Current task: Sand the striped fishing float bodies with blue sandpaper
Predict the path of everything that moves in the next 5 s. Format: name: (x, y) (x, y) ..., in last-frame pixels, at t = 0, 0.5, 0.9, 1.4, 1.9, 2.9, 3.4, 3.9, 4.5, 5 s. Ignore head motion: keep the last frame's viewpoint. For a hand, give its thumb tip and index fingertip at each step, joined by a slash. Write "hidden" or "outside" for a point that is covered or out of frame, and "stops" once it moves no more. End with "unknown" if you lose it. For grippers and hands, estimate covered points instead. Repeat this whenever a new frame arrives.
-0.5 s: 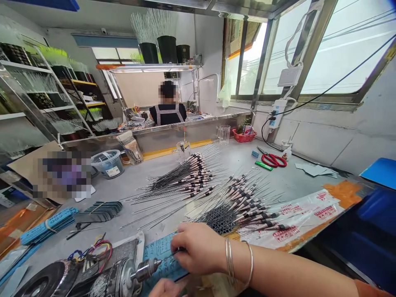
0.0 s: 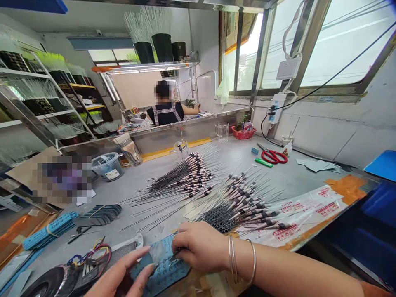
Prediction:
striped fishing float: hidden hidden hidden hidden hidden (265, 229) hidden hidden (238, 225) (243, 223)
small blue-grey sandpaper piece: hidden hidden (163, 231) (171, 235) (182, 251) (205, 240) (209, 235) (219, 231) (227, 227) (234, 224)
right hand: (177, 257)/(175, 255) (179, 255)/(178, 254) (196, 245)/(194, 244) (201, 241)/(202, 242) (213, 235)/(211, 235) (235, 228)/(234, 229) (238, 227)/(233, 228) (243, 227)/(238, 228) (248, 225)/(243, 225) (253, 224)/(248, 224)

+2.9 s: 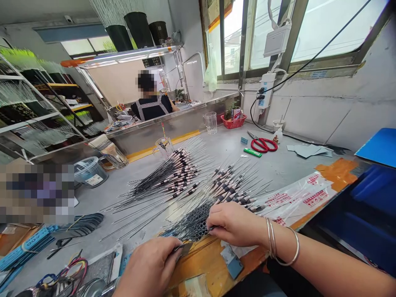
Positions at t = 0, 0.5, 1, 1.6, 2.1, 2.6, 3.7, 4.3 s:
striped fishing float: (246, 230) hidden hidden (219, 228) (223, 225) (226, 222) (231, 219) (239, 215)
small blue-grey sandpaper piece: (183, 247) (188, 242) (198, 236) (206, 232) (214, 227) (219, 224) (225, 221) (235, 220)
left hand: (175, 250)/(180, 255) (185, 243)/(190, 248) (196, 237)/(201, 241) (205, 232)/(209, 238) (213, 229)/(218, 236) (219, 227)/(224, 232) (222, 224)/(231, 220) (232, 223)/(239, 223)
right hand: (215, 232)/(213, 233) (218, 230)/(213, 232) (223, 230)/(218, 231) (228, 227)/(223, 228) (234, 225)/(229, 225) (239, 223)/(231, 222) (246, 218)/(246, 221) (249, 216)/(246, 218)

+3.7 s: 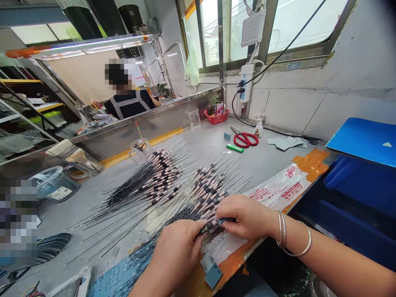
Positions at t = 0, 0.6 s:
striped fishing float: (210, 225) (218, 220)
small blue-grey sandpaper piece: (204, 229) (214, 226)
left hand: (200, 233)/(211, 226) (210, 231)/(219, 228)

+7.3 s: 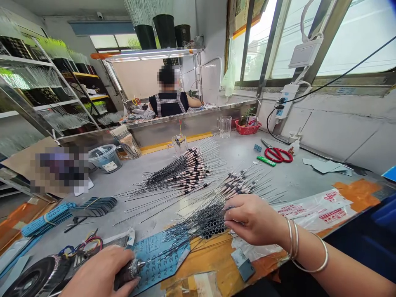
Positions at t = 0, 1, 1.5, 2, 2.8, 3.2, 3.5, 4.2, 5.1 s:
striped fishing float: hidden hidden hidden (265, 230) (250, 221) stops
small blue-grey sandpaper piece: hidden hidden hidden hidden (232, 213) (235, 212) (237, 212) (239, 212) (240, 211)
folded blue sandpaper: (245, 269) (245, 269) (245, 269) (243, 261) (265, 205) (260, 208) stops
right hand: (228, 220)/(231, 226) (225, 226)/(228, 231) (224, 227)/(223, 228) (251, 271)/(247, 271) (268, 216)/(267, 219) (262, 221)/(263, 225) stops

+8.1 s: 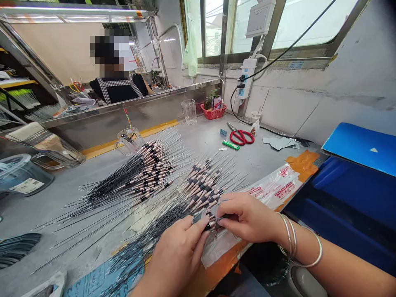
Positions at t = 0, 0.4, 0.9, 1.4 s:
small blue-grey sandpaper piece: (198, 217) (198, 218) (194, 219) (189, 219)
left hand: (204, 231)/(209, 219) (205, 230)/(210, 221) (201, 232)/(205, 221) (198, 235)/(201, 220)

